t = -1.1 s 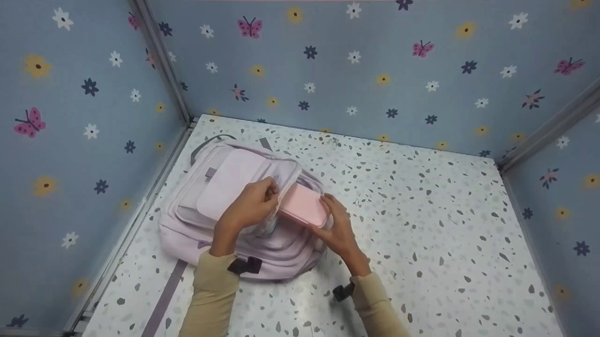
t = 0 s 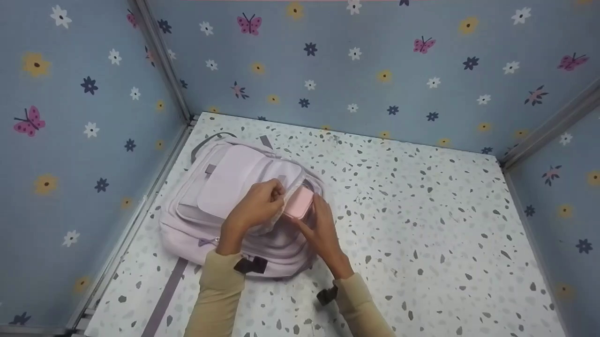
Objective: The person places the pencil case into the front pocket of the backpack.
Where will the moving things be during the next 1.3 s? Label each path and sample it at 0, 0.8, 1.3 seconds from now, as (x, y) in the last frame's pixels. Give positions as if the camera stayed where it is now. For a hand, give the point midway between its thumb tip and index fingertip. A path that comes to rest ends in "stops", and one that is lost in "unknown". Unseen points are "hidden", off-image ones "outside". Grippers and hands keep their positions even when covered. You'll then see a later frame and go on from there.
left hand: (276, 193) (278, 188) (288, 196)
right hand: (298, 201) (281, 208) (304, 203)

